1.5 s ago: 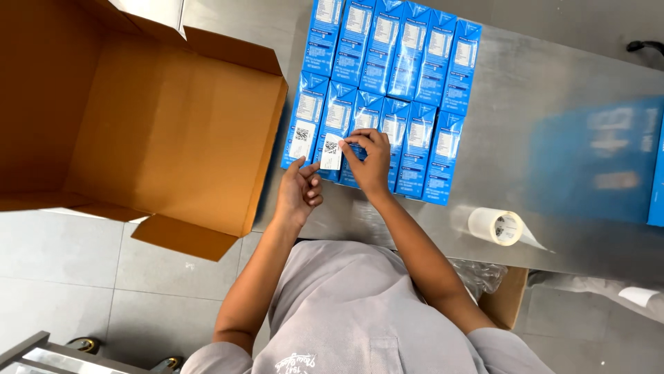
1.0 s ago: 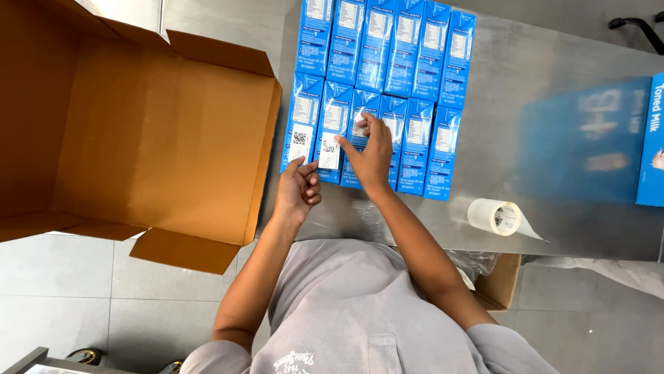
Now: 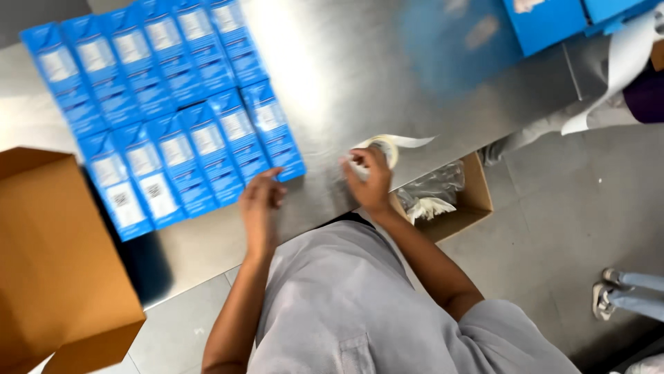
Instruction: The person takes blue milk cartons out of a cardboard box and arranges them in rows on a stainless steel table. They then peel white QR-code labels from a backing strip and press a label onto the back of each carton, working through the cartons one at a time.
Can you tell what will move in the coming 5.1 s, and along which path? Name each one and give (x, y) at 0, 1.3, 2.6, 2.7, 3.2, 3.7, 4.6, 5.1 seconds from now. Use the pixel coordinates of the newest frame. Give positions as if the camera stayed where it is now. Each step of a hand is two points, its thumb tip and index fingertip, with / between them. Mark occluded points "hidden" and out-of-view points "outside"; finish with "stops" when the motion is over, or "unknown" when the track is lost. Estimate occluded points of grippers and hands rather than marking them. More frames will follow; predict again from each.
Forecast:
roll of white QR labels with backing strip: (380, 154) (375, 175) (378, 172) (378, 170) (373, 170) stops
white QR-code label: hidden hidden (389, 135) (387, 135) (388, 127) (337, 135) (210, 176) (210, 173)
left hand: (266, 178)/(279, 175) (382, 133)/(378, 130) (381, 133)/(381, 126) (380, 133)/(382, 127) (374, 132)/(372, 124) (336, 144)/(336, 145) (194, 195)/(210, 197) (194, 192)/(211, 194)
right hand: (343, 161)/(352, 153) (404, 126)/(406, 120) (392, 129)/(392, 123) (391, 131)/(392, 125) (404, 121)/(402, 120) (348, 155)/(350, 151) (213, 164)/(217, 159) (211, 162)/(219, 155)

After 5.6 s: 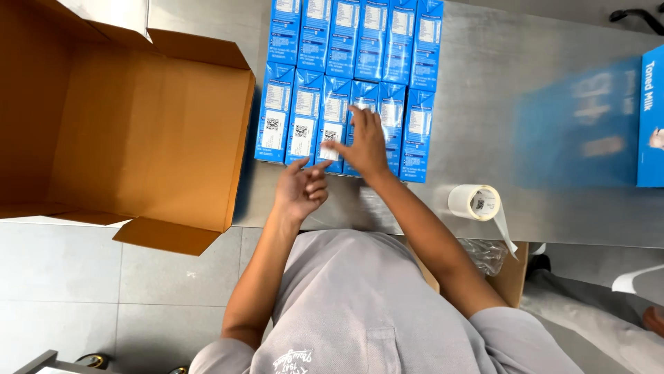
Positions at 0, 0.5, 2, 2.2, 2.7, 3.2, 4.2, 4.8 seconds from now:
roll of white QR labels with backing strip: (475, 202) (475, 202) (483, 220) (479, 218) (488, 219) (484, 218) (487, 212) (487, 212)
white QR-code label: (331, 140) (346, 164) stops
white QR-code label: hidden hidden (499, 192) (493, 190) (507, 190) (537, 185) (373, 182) (377, 160)
left hand: (305, 158)/(323, 162) (351, 177)/(366, 177) (472, 191)/(475, 182) (468, 187)/(464, 183) (482, 184)/(480, 181) (482, 173)/(477, 170) (372, 188)/(371, 190) (355, 162)/(360, 176)
right hand: (320, 148)/(350, 109) (427, 195)/(443, 185) (492, 191)/(494, 184) (491, 192)/(492, 185) (503, 191)/(505, 185) (545, 192)/(540, 190) (384, 171)/(382, 169) (385, 152)/(389, 151)

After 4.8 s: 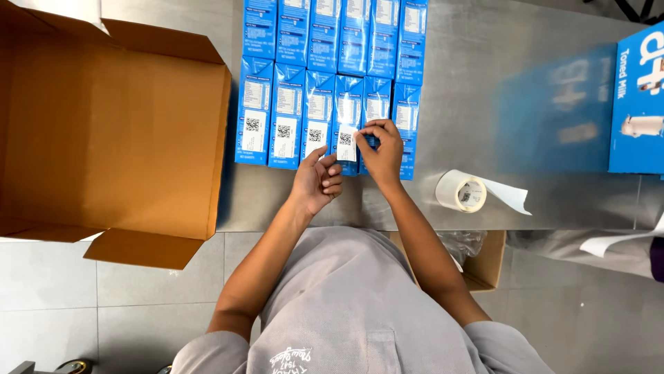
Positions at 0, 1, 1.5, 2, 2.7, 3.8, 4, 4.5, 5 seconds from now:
roll of white QR labels with backing strip: (462, 191) (462, 191) (468, 195) (471, 201) (458, 229) (468, 230) (469, 231) (471, 226) (469, 222)
white QR-code label: (347, 143) (349, 157) stops
left hand: (324, 147)/(331, 161) (329, 182)/(354, 190) (434, 190)/(437, 198) (491, 208)/(487, 175) (502, 213)/(498, 183) (495, 183)/(504, 178) (492, 186)/(504, 184) (490, 184)/(504, 180) (484, 184)/(503, 180)
right hand: (356, 135)/(360, 133) (343, 165)/(367, 142) (475, 207)/(482, 204) (503, 181)/(507, 177) (515, 172)/(520, 169) (513, 187)/(515, 181) (515, 191)/(515, 185) (512, 188)/(512, 182) (507, 183)/(506, 181)

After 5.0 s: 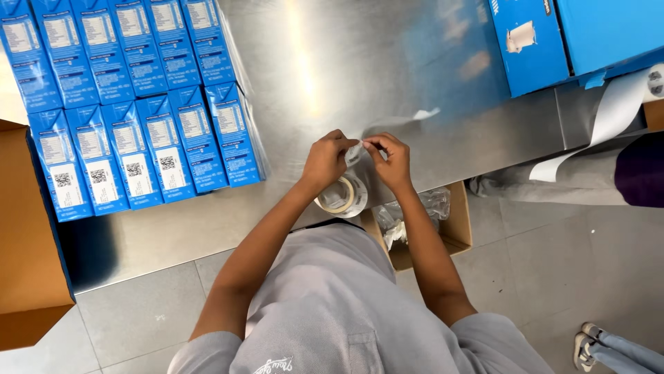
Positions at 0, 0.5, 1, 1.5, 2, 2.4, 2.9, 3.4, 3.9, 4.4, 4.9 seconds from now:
roll of white QR labels with backing strip: (339, 194) (321, 199) (316, 194) (316, 194) (316, 194) (316, 194) (316, 194) (331, 194) (376, 201) (363, 200) (345, 205)
white QR-code label: (355, 152) (412, 123) (227, 163) (221, 164) (219, 157) (220, 157) (214, 151) (212, 168) stops
left hand: (340, 151)/(357, 141) (319, 138)/(309, 114) (217, 167)/(222, 173) (204, 174)/(213, 177) (185, 165)/(211, 170) (185, 163)/(208, 172) (191, 171)/(222, 172) (243, 182)/(270, 192) (375, 182)/(369, 174) (347, 197)/(344, 172) (331, 194)/(334, 175)
right hand: (364, 143)/(364, 140) (411, 134)/(408, 132) (227, 193)/(225, 176) (213, 152)/(219, 148) (204, 148)/(212, 143) (205, 149)/(221, 114) (197, 160)/(216, 110) (306, 193)/(311, 181) (406, 211)/(407, 216) (399, 161)/(386, 178) (453, 106)/(445, 115)

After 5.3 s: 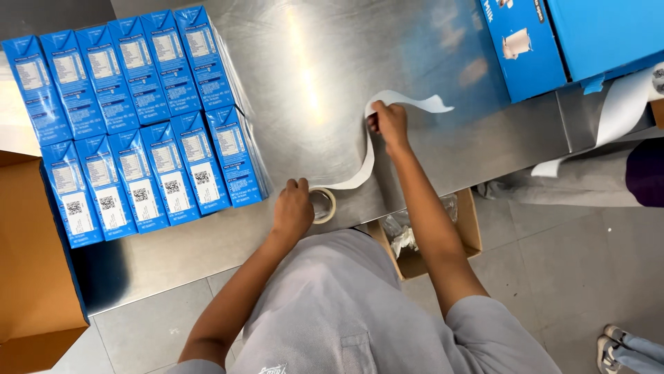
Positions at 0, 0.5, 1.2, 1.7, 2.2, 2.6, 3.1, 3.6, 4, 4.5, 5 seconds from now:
roll of white QR labels with backing strip: (320, 205) (321, 208) (321, 209) (318, 208) (317, 206) (314, 210) (289, 207) stops
white QR-code label: hidden hidden (360, 132) (361, 136) (364, 136) (418, 150) (271, 161) (233, 172) (232, 172) (236, 172) (241, 176)
left hand: (301, 201)/(303, 189) (351, 142)/(342, 132) (350, 142)/(348, 139) (350, 141)/(348, 138) (352, 143)/(353, 140) (350, 136)/(348, 132) (263, 168)/(268, 170) (219, 187)/(228, 187) (216, 190)/(222, 195) (221, 189)/(232, 192) (232, 204)/(256, 203)
right hand: (376, 102)/(373, 115) (363, 104)/(359, 117) (355, 144)/(355, 135) (360, 143)/(360, 135) (360, 145)/(361, 139) (433, 157)/(429, 156) (275, 188)/(271, 181) (237, 158)/(239, 156) (231, 161)/(235, 157) (228, 159)/(247, 139) (232, 195)/(250, 159)

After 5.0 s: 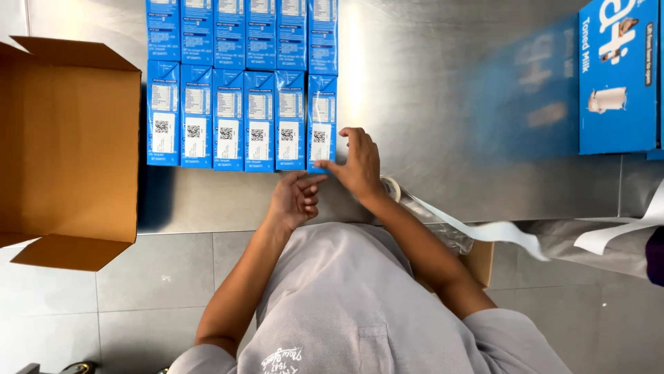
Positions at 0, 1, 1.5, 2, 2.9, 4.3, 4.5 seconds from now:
roll of white QR labels with backing strip: (386, 191) (389, 200) (388, 202) (404, 201) (398, 202) (367, 170) (367, 170)
white QR-code label: hidden (449, 173) (452, 172) (459, 168) (531, 174) (200, 69) (197, 52)
left hand: (303, 173)/(325, 178) (433, 175)/(436, 162) (446, 165)/(447, 159) (456, 164)/(462, 162) (465, 150)/(459, 144) (173, 84)/(196, 89) (172, 65)/(194, 72)
right hand: (314, 165)/(343, 134) (462, 174)/(465, 163) (461, 171)/(464, 163) (468, 167)/(470, 164) (529, 177)/(533, 177) (204, 58)/(212, 53) (200, 42)/(208, 36)

